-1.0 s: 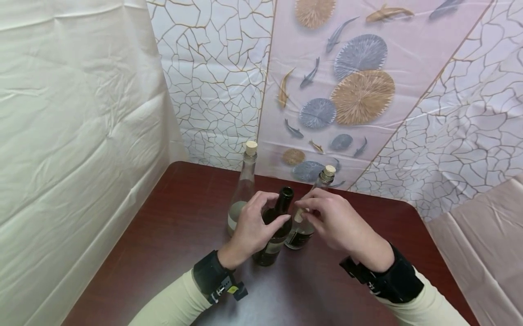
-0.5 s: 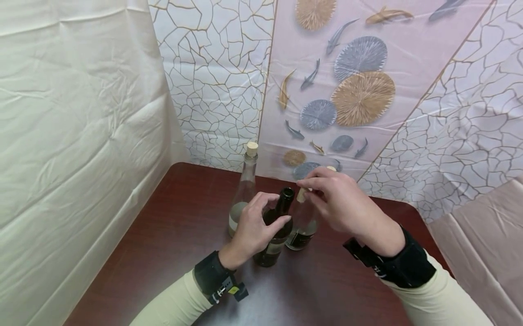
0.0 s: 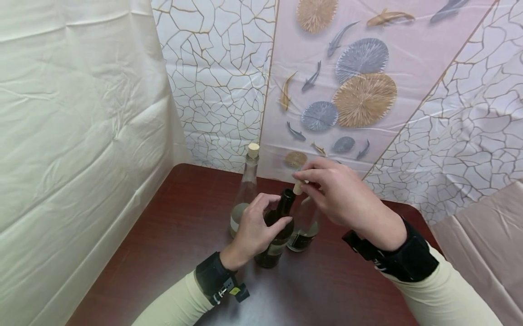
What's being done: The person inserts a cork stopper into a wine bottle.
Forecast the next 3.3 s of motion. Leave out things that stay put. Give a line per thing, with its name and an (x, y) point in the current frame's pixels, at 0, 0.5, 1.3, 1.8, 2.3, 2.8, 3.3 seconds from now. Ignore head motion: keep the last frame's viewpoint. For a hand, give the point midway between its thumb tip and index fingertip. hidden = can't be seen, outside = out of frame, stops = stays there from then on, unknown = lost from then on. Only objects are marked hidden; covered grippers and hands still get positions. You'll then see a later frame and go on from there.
beige cork stopper: (298, 187) (290, 188) stops
right hand: (301, 182) (293, 183) (291, 187) (291, 186) (291, 181) (292, 187) (293, 187)

